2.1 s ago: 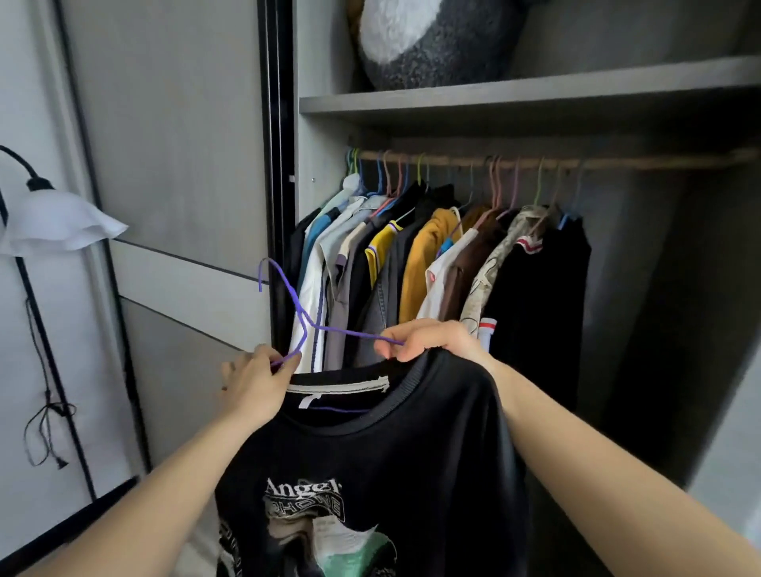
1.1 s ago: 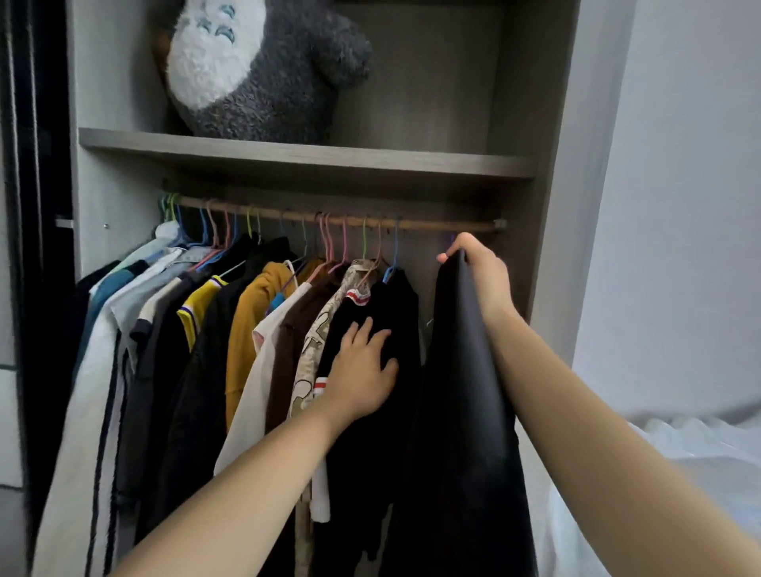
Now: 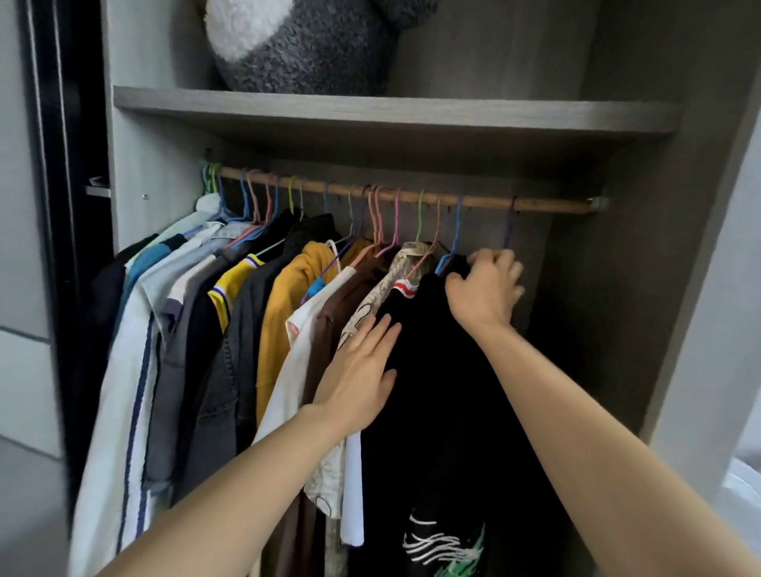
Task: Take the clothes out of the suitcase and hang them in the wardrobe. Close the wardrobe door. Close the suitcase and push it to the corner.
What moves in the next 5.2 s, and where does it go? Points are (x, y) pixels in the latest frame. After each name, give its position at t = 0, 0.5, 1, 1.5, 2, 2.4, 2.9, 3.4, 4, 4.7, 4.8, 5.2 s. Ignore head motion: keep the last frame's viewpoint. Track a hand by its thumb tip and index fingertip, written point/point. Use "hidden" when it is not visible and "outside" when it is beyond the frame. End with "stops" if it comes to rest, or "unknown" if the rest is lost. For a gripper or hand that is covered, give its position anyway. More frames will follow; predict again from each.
black printed T-shirt on purple hanger: (487, 446) (503, 392) (503, 392) (503, 392) (503, 392) (503, 392) (503, 392) hidden hidden hidden hidden hidden
grey sliding wardrobe door with white stripe: (24, 345) (24, 345) outside outside (35, 373) (103, 414) (195, 439) (272, 487) (331, 485) (308, 486) stops
left hand: (395, 360)/(399, 314) (86, 492)/(53, 449) (78, 443)/(59, 433) (91, 452)/(77, 459) (164, 485)/(144, 492) (259, 531)/(238, 538) outside outside outside outside outside unknown
right hand: (457, 271)/(473, 259) (204, 403)/(210, 379) (78, 354)/(34, 333) (90, 360)/(76, 362) (176, 386)/(148, 381) (285, 415)/(257, 405) (395, 485)/(386, 485) (505, 567)/(472, 522) (568, 573)/outside outside outside outside

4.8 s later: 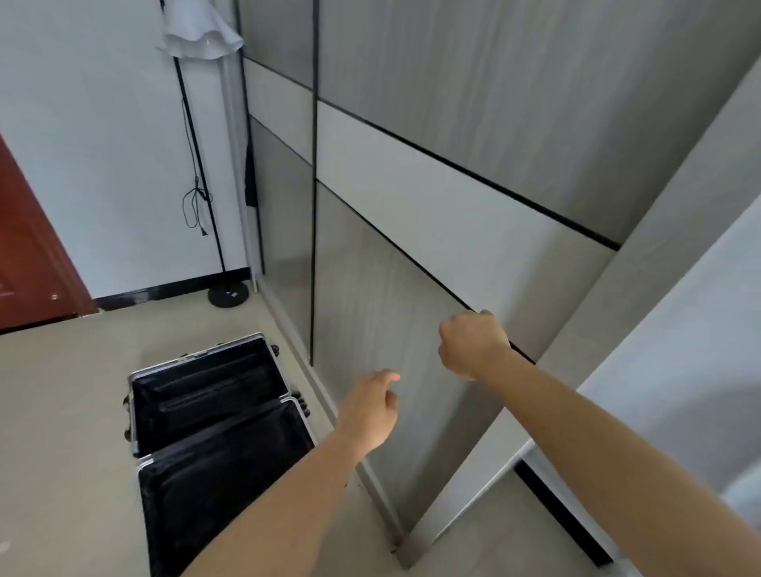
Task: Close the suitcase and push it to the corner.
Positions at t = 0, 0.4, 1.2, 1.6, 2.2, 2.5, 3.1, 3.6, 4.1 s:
black ribbed hard-shell suitcase: (214, 440) (214, 440) (205, 434) (211, 448) (197, 443) (198, 417) (190, 408) (219, 414) (216, 416)
left hand: (387, 388)/(396, 373) (205, 406)/(220, 389) (125, 539)/(146, 513) (155, 558)/(165, 552) (149, 500)/(159, 490) (132, 431)/(130, 442) (97, 426)/(123, 424) (132, 454)/(144, 458) (165, 479)/(176, 496)
right hand: (448, 337)/(451, 339) (265, 394)/(277, 387) (210, 528)/(230, 526) (241, 546)/(235, 554) (233, 430)/(234, 443) (182, 399)/(185, 407) (139, 470)/(150, 437) (197, 473)/(189, 446) (220, 456)/(244, 458)

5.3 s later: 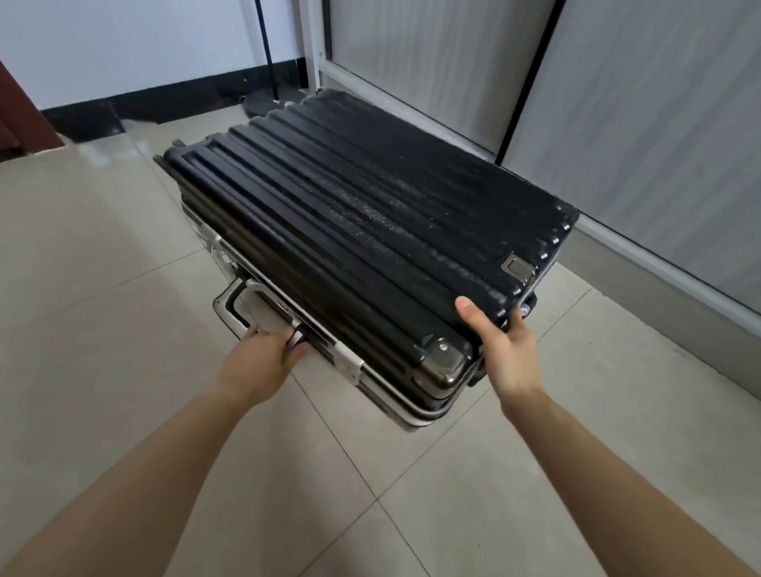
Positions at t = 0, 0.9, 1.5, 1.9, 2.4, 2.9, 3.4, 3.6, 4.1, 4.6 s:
black ribbed hard-shell suitcase: (369, 238) (363, 267) (390, 267) (388, 264) (383, 270) (382, 268) (379, 272) (378, 273) (384, 265) (381, 266)
left hand: (306, 342)/(291, 352) (416, 467)/(414, 422) (231, 372)/(169, 349) (233, 373)/(151, 353) (232, 372)/(159, 338) (234, 384)/(152, 339) (227, 374)/(148, 336) (228, 372)/(146, 339) (233, 373)/(145, 336) (236, 375)/(152, 338)
right hand: (460, 299)/(482, 289) (590, 331)/(575, 328) (526, 362)/(551, 350) (515, 373)/(552, 354) (515, 374)/(563, 350) (510, 377)/(554, 350) (508, 377)/(558, 348) (508, 377)/(557, 355) (513, 374)/(562, 355) (507, 373)/(593, 347)

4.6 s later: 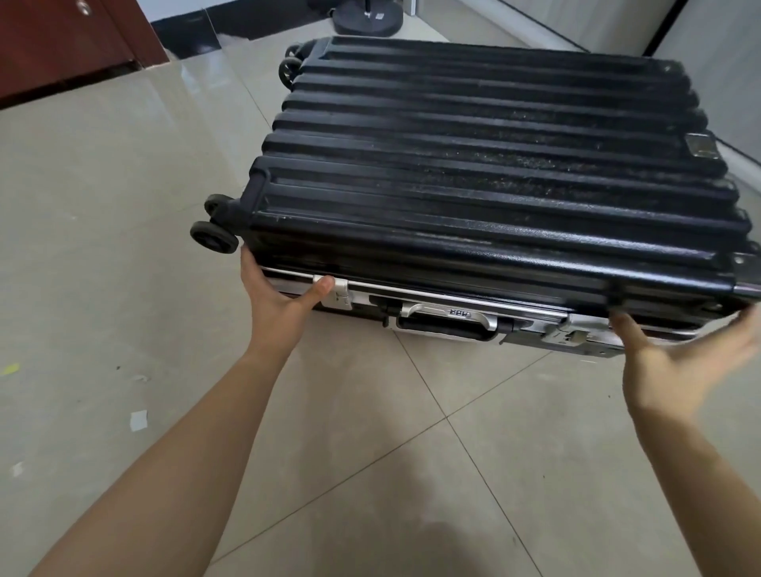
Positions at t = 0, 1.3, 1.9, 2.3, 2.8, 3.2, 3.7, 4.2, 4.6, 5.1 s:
black ribbed hard-shell suitcase: (493, 178) (469, 178) (474, 179) (465, 179) (453, 169) (459, 173) (474, 182) (480, 181) (480, 178) (492, 180)
left hand: (332, 279)/(260, 235) (335, 293)/(261, 239) (280, 256)/(254, 229) (277, 254)/(263, 232) (290, 268)/(255, 237) (339, 297)/(264, 239) (339, 302)/(265, 267) (577, 305)/(669, 226) (567, 314)/(655, 247) (573, 312)/(648, 244)
right hand: (620, 311)/(738, 296) (375, 269)/(343, 198) (373, 273)/(330, 202) (377, 266)/(335, 196) (368, 269)/(323, 209) (361, 274)/(320, 211) (397, 273)/(354, 214) (624, 383)/(672, 363) (573, 336)/(585, 347) (569, 327)/(580, 344)

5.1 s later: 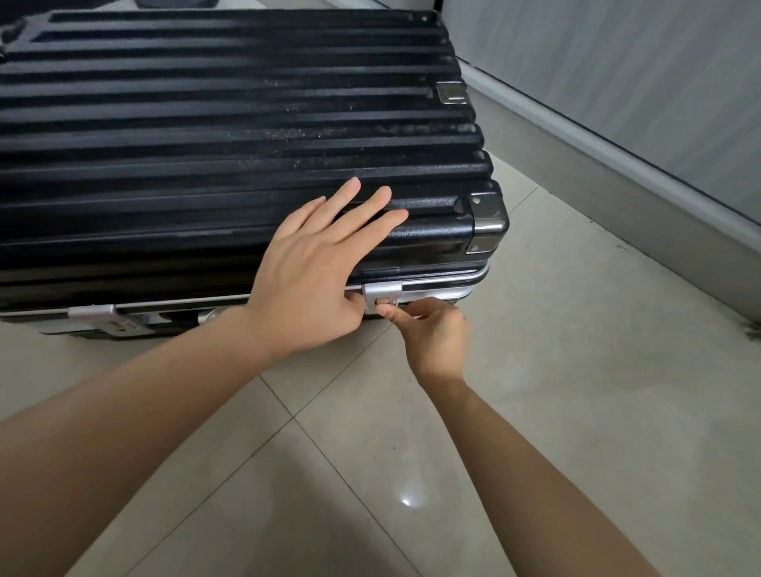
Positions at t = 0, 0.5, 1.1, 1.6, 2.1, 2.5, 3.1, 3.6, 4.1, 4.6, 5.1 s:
black ribbed hard-shell suitcase: (232, 161) (233, 162) (239, 158) (250, 164) (232, 174) (221, 180) (177, 164) (131, 216) (116, 235) outside hidden
left hand: (347, 287)/(394, 203) (375, 286)/(391, 206) (378, 306)/(379, 216) (369, 301)/(361, 209) (335, 295)/(321, 210) (329, 291)/(320, 206) (319, 301)/(321, 221) (258, 379)/(233, 321) (237, 389)/(211, 342) outside unknown
right hand: (377, 298)/(402, 311) (485, 254)/(456, 246) (483, 262)/(455, 248) (466, 261)/(443, 245) (441, 263)/(414, 253) (436, 260)/(416, 251) (436, 250)/(418, 251) (406, 299)/(405, 302) (417, 294)/(421, 294) (405, 202)/(403, 202) unknown

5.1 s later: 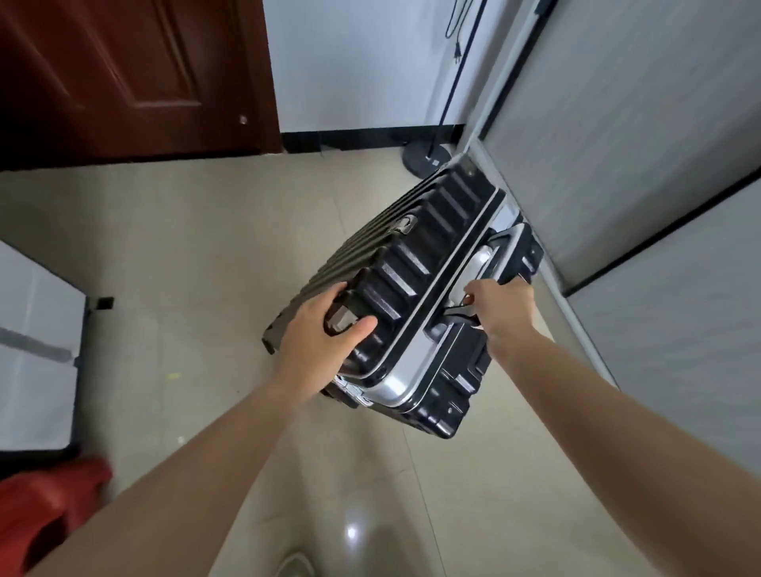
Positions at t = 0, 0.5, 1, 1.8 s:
black ribbed hard-shell suitcase: (410, 303) (305, 206) (203, 117) outside
left hand: (374, 318)/(354, 283) (218, 226)/(208, 213) (111, 152)/(93, 103) outside
right hand: (476, 289)/(483, 291) (335, 194)/(358, 209) (232, 122)/(250, 124) outside

